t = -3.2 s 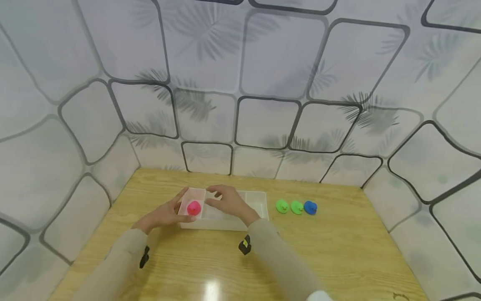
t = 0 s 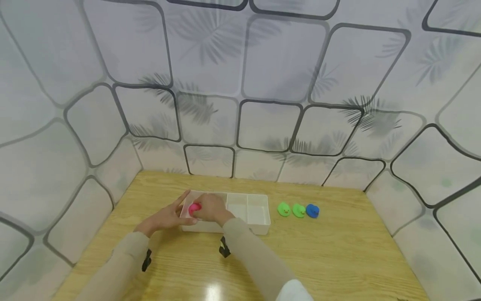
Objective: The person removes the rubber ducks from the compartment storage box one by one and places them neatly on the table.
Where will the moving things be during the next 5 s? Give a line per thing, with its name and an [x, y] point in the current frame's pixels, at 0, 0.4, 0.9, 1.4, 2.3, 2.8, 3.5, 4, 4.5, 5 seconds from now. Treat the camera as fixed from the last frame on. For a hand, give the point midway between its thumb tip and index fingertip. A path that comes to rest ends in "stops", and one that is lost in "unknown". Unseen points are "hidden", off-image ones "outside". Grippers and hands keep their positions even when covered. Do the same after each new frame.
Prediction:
pink rubber duck: [195, 208] [195, 206] [197, 200] [197, 199] [215, 196] [223, 192] [232, 190] [246, 192] [261, 191] [271, 192]
right hand: [193, 210] [193, 207] [194, 201] [195, 201] [212, 198] [219, 194] [230, 192] [244, 191] [259, 191] [270, 191]

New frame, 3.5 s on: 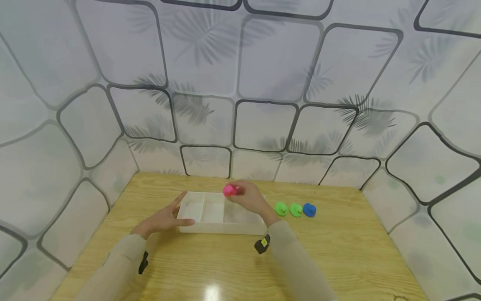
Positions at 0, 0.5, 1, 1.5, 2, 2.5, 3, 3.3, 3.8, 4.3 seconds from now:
pink rubber duck: [229, 191] [243, 192] [258, 191] [268, 191] [281, 193] [296, 196] [311, 200] [319, 201] [324, 206] [323, 210]
right hand: [226, 192] [241, 192] [255, 191] [267, 191] [280, 193] [296, 195] [311, 198] [318, 200] [322, 206] [324, 209]

